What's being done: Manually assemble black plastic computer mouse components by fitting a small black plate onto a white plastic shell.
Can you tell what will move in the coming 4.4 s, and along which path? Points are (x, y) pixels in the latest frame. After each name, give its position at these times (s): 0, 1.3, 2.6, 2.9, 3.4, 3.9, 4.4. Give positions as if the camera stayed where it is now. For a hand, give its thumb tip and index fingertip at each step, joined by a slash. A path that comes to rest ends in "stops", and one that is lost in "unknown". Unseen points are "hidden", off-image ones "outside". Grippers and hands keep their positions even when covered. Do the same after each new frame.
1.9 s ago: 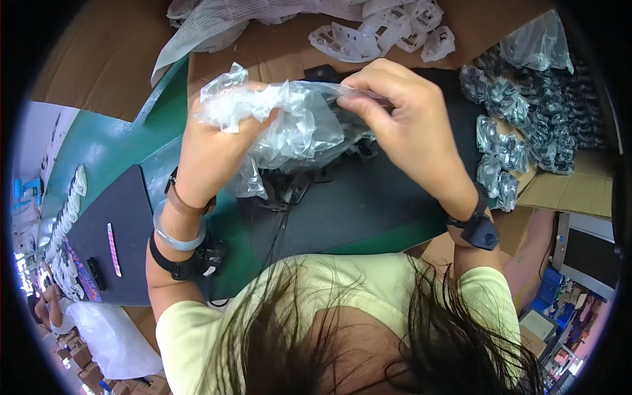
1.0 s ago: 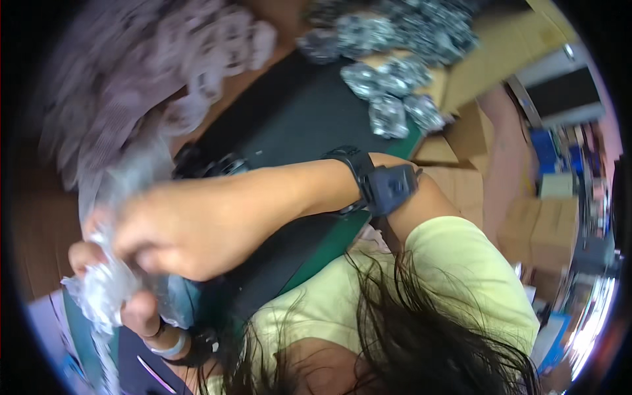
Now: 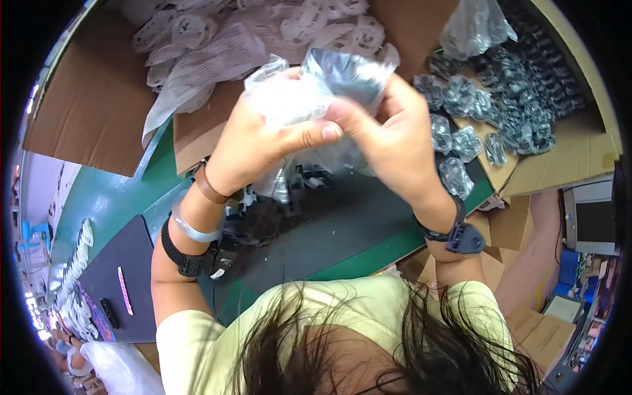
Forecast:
bunch of crumpled empty clear plastic bags: (286, 114) (153, 193) (150, 191) (217, 239) (231, 148) (213, 189) (226, 169)
clear bag of black plastic plates: (346, 81) (209, 177) (205, 184) (234, 184) (294, 157) hidden hidden
clear bag of black plastic plates: (440, 133) (440, 133) (440, 133) (440, 133) (440, 133) (400, 132) (276, 136)
left hand: (342, 133)/(326, 93) (173, 169)/(170, 163) (181, 196)/(180, 184) (214, 232)/(212, 217) (250, 168)/(236, 136) (222, 163)/(214, 152) (248, 165)/(244, 155)
right hand: (331, 102)/(331, 77) (243, 177)/(229, 138) (225, 117)/(228, 111) (293, 174)/(277, 174) (279, 219)/(268, 189) (415, 113)/(418, 111) (250, 93)/(256, 95)

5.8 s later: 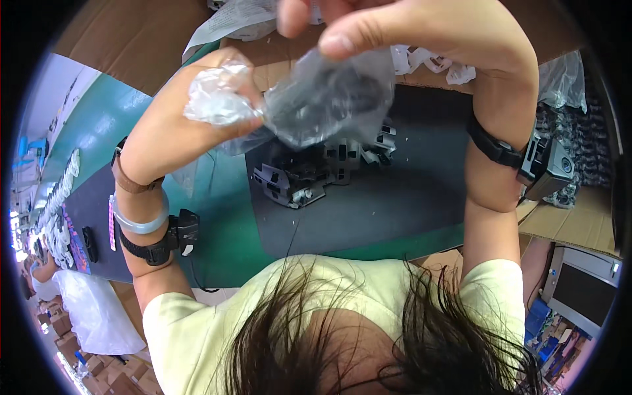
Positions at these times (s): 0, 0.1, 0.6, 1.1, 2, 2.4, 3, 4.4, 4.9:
bunch of crumpled empty clear plastic bags: (222, 99) (200, 100) (255, 125) (275, 131) (248, 118) (262, 130) (278, 150) (288, 91) (298, 154)
clear bag of black plastic plates: (331, 97) (307, 77) (339, 92) (355, 118) hidden hidden hidden hidden hidden
clear bag of black plastic plates: (496, 198) (496, 198) (496, 198) (496, 198) (496, 198) (494, 180) (355, 115) (376, 120) (390, 94)
left hand: (257, 130)/(247, 109) (235, 126)/(229, 105) (279, 129)/(283, 111) (309, 135)/(301, 127) (240, 128)/(232, 117) (273, 125)/(267, 102) (342, 158)/(313, 142) (349, 113)/(350, 88) (309, 116)/(332, 100)
right hand: (340, 62)/(308, 28) (337, 52)/(276, 15) (340, 75)/(328, 59) (395, 60)/(375, 64) (360, 219)/(361, 189) (478, 180)/(493, 168) (445, 88)/(415, 77) (398, 117)/(400, 97) (435, 91)/(436, 89)

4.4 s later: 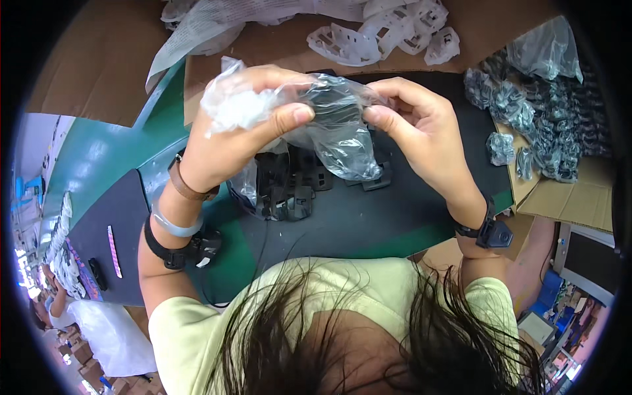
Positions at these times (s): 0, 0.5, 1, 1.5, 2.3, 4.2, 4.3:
bunch of crumpled empty clear plastic bags: (242, 107) (258, 172) (170, 177) (264, 110) (371, 95) (239, 108) (221, 106)
clear bag of black plastic plates: (338, 120) (337, 94) (282, 128) hidden hidden hidden hidden
clear bag of black plastic plates: (501, 148) (501, 148) (501, 148) (501, 148) (393, 95) (336, 81) (343, 74)
left hand: (309, 117)/(307, 90) (264, 129)/(282, 110) (241, 144)/(229, 114) (273, 105)/(267, 81) (401, 143)/(399, 72) (280, 82)/(269, 69) (273, 75)/(257, 61)
right hand: (367, 111)/(367, 88) (398, 78)/(398, 75) (352, 124)/(353, 115) (468, 162)/(470, 139) (425, 51)/(413, 66) (401, 72)/(403, 63) (402, 67)/(403, 53)

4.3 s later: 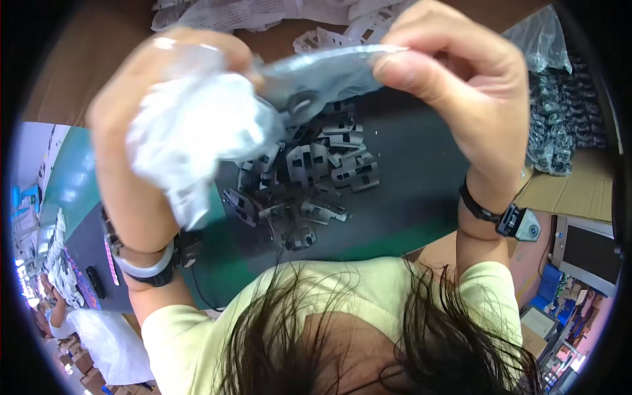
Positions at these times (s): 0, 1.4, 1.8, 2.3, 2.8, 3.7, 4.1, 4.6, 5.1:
bunch of crumpled empty clear plastic bags: (193, 128) (342, 256) (300, 162) (295, 115) (285, 123) (272, 110) (301, 152) (382, 104) (303, 140)
clear bag of black plastic plates: hidden (472, 97) (431, 124) (392, 96) (351, 134) (367, 139) hidden hidden hidden
clear bag of black plastic plates: (517, 156) (517, 156) (517, 156) (517, 156) (517, 156) (517, 156) (511, 148) (445, 105) (392, 97)
left hand: (241, 92)/(224, 80) (346, 274)/(358, 267) (331, 148)/(332, 116) (328, 124)/(327, 111) (301, 126)/(301, 109) (325, 130)/(317, 107) (317, 161)/(325, 121) (420, 132)/(421, 79) (353, 124)/(338, 104)
right hand: (371, 70)/(373, 55) (474, 114)/(485, 113) (440, 160)/(446, 155) (446, 100)/(446, 102) (367, 113)/(374, 102) (366, 82)/(360, 64) (510, 150)/(520, 145) (467, 79)/(430, 75) (415, 90)/(407, 78)

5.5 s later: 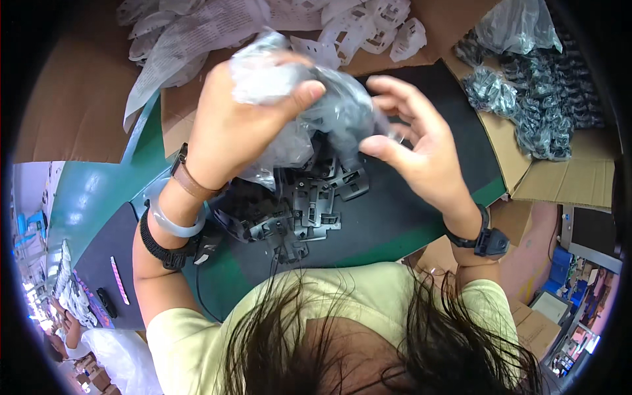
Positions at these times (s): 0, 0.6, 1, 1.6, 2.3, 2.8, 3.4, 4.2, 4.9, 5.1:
bunch of crumpled empty clear plastic bags: (269, 99) (264, 161) (227, 142) (257, 181) (339, 276) (216, 102) (295, 125) (266, 115) (261, 193) (277, 182)
clear bag of black plastic plates: (346, 111) (336, 151) (305, 146) hidden hidden hidden hidden hidden hidden hidden
clear bag of black plastic plates: hidden hidden hidden hidden (507, 78) (508, 107) (438, 55) (334, 132) (348, 171) (337, 181)
left hand: (317, 96)/(311, 77) (274, 168)/(283, 153) (260, 135)/(253, 129) (252, 172)/(242, 132) (345, 294)/(335, 272) (218, 102)/(237, 78) (308, 134)/(298, 85) (304, 125)/(300, 103) (271, 173)/(273, 161) (265, 163)/(267, 149)
right hand: (370, 128)/(364, 94) (352, 91)/(342, 80) (322, 71)/(326, 64) (429, 95)/(427, 59) (520, 86)/(522, 90) (483, 129)/(491, 113) (464, 85)/(466, 34) (345, 127)/(338, 103) (362, 108)/(356, 103) (343, 117)/(339, 116)

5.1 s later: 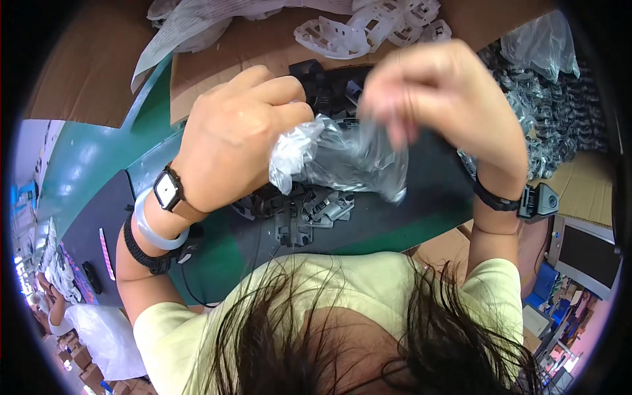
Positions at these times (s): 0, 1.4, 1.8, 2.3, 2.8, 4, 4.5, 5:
bunch of crumpled empty clear plastic bags: (298, 156) (347, 101) (265, 114) (272, 176) (261, 155) (285, 116) (257, 137) (278, 133)
clear bag of black plastic plates: hidden (422, 75) (336, 102) (359, 155) (339, 102) hidden hidden hidden
clear bag of black plastic plates: hidden hidden (424, 74) hidden hidden (351, 80) (325, 105) (341, 94)
left hand: (287, 135)/(292, 120) (392, 81)/(371, 49) (308, 80)/(298, 67) (297, 170)/(309, 152) (309, 137)/(304, 123) (316, 84)/(322, 59) (272, 120)/(276, 115) (288, 112)/(294, 104)
right hand: (381, 97)/(374, 96) (426, 40)/(415, 47) (373, 121)/(369, 118) (376, 103)/(382, 94) (366, 106)/(383, 93) (380, 92)/(368, 44) (399, 153)/(385, 142) (372, 98)/(368, 72)

